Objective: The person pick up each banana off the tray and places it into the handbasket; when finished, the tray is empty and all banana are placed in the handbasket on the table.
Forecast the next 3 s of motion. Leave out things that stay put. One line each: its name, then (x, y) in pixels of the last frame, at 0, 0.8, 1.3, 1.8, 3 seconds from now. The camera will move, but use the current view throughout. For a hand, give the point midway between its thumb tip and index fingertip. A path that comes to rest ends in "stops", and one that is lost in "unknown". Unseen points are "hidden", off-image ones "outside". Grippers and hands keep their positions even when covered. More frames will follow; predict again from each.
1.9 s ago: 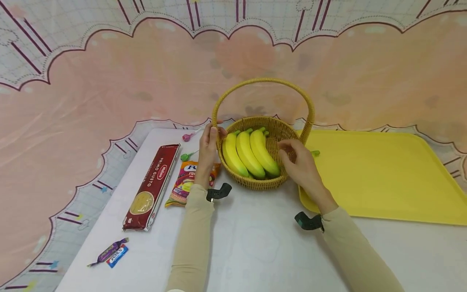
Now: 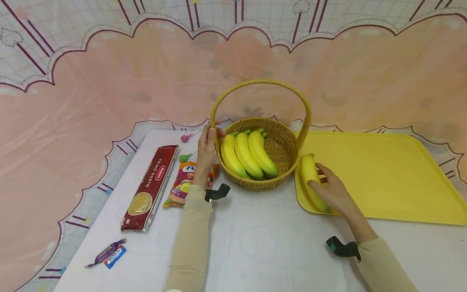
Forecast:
yellow banana: (312, 182) (316, 164) (303, 151) (288, 142) (275, 148)
right hand: (307, 171) (310, 158) (299, 141) (285, 130) (277, 141)

